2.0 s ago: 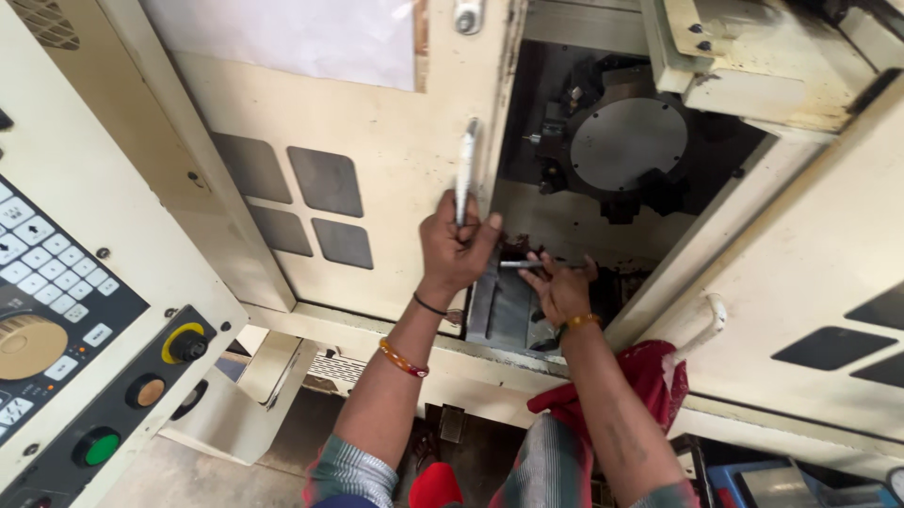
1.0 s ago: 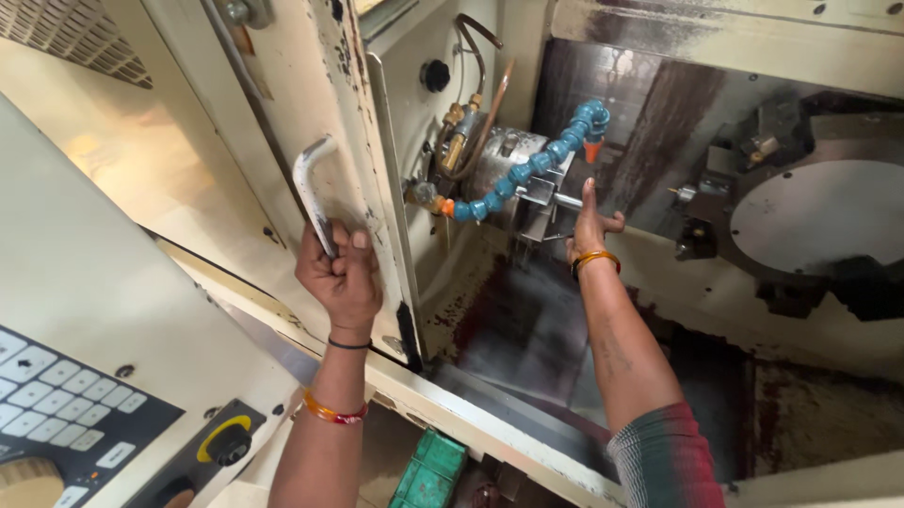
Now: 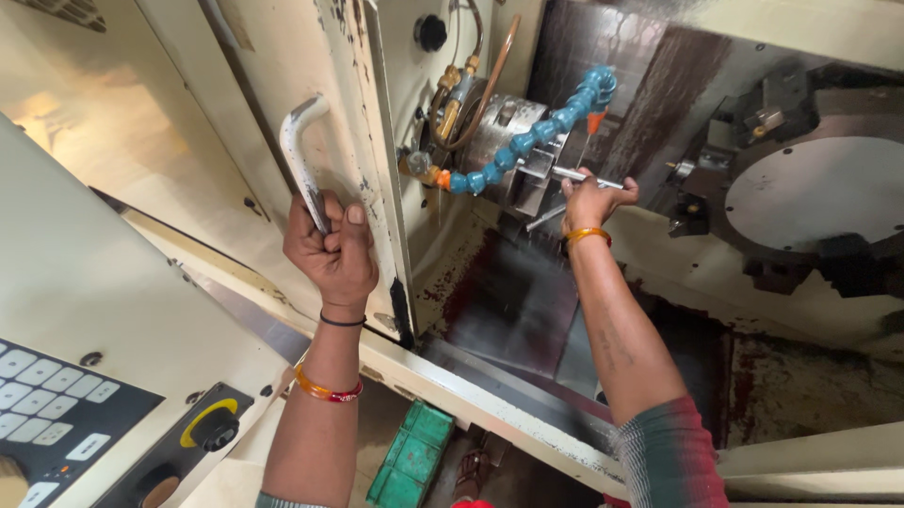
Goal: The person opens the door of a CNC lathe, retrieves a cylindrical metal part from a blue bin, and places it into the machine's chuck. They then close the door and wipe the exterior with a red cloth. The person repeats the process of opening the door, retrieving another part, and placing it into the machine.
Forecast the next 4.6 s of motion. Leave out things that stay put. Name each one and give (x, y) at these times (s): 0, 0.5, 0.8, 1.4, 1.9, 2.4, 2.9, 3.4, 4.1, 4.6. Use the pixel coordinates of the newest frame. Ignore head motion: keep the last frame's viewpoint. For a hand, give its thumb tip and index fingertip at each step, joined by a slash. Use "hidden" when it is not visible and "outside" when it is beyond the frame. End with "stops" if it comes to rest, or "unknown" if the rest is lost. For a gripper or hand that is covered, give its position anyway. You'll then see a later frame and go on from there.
cream sliding lathe door with windows: (280, 141) (289, 191) (289, 209) (283, 171) (325, 141) (408, 108) (497, 112) (586, 152) (560, 195) (588, 190)
cylindrical metal rod: (588, 178) (571, 178) (576, 181) (573, 177) (566, 177) (566, 177) hidden hidden hidden hidden
machined cylindrical metal rod: (548, 217) (526, 233) (537, 247) (542, 248) (529, 296) hidden hidden hidden outside hidden
left hand: (352, 203)/(340, 219) (347, 214)/(328, 210) (340, 213)/(322, 206) (344, 210)/(331, 218) (357, 198)/(343, 213) (391, 197)/(382, 207) (567, 266)/(549, 260) (792, 367)/(771, 331) outside outside
right hand: (589, 169)/(626, 170) (565, 173)/(598, 165) (565, 194)/(594, 174) (564, 196)/(591, 174) (527, 216)/(534, 198) outside/(210, 505) outside (549, 479)/(558, 458) outside outside

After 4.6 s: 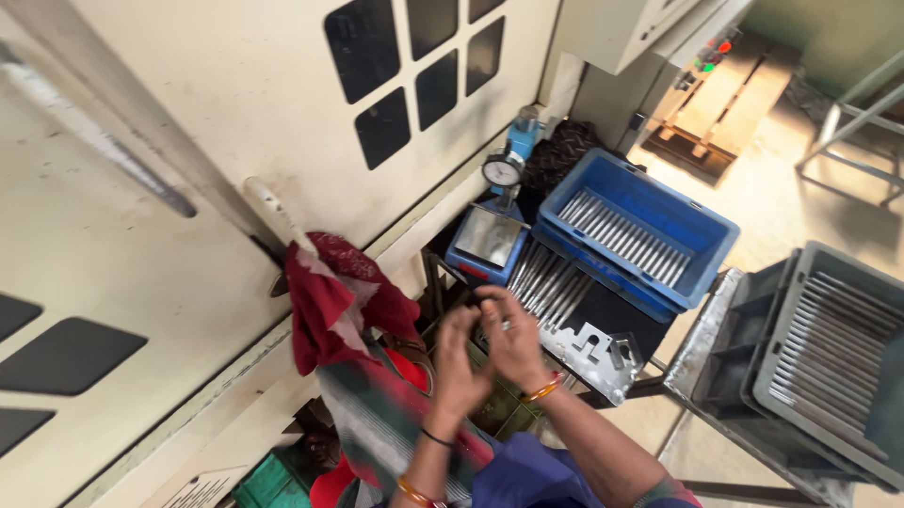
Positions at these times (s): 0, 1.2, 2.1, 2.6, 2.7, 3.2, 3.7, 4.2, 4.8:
machined cylindrical metal rod: hidden (435, 354) (443, 336) (247, 485) (265, 488) (303, 495) (298, 460) (322, 453) (341, 486)
small metal gauge: hidden (567, 374) (538, 295) (331, 422) (336, 456) (339, 429) (348, 432) (354, 444) (359, 461)
left hand: (494, 343)/(473, 307) (453, 355)/(455, 351) (471, 340)/(460, 340) (287, 451)/(283, 456) (283, 479)/(269, 486) (309, 503)/(282, 497) (301, 496)/(278, 468) (321, 491)/(296, 469) (366, 502)/(341, 497)
right hand: (484, 306)/(482, 294) (572, 371)/(567, 351) (519, 287)/(519, 290) (320, 383)/(315, 406) (308, 413)/(308, 442) (325, 408)/(324, 427) (339, 408)/(331, 426) (343, 416)/(334, 436) (347, 428)/(344, 452)

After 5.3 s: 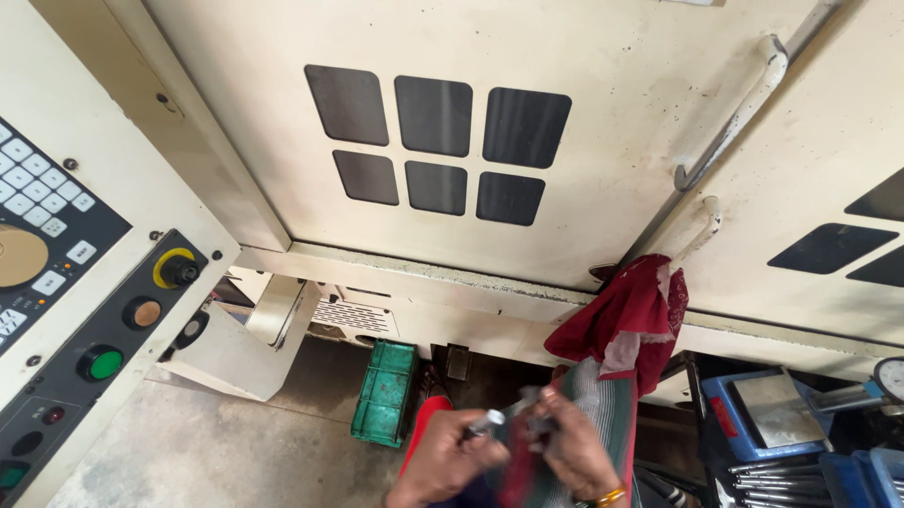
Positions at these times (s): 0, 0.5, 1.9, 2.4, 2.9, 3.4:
machined cylindrical metal rod: (484, 423) (534, 474) (542, 418) (539, 436) (531, 466) (535, 486)
small metal gauge: (534, 415) (542, 424) (550, 439) (543, 454) (528, 475) (539, 496)
left hand: (506, 451)/(484, 446) (521, 456)/(524, 440) (527, 434)/(527, 410) (518, 454)/(513, 431) (498, 476)/(500, 458) outside/(500, 495)
right hand: (553, 391)/(545, 408) (565, 386)/(535, 398) (562, 397)/(547, 414) (549, 414)/(530, 433) (533, 438)/(519, 464) (536, 445)/(532, 475)

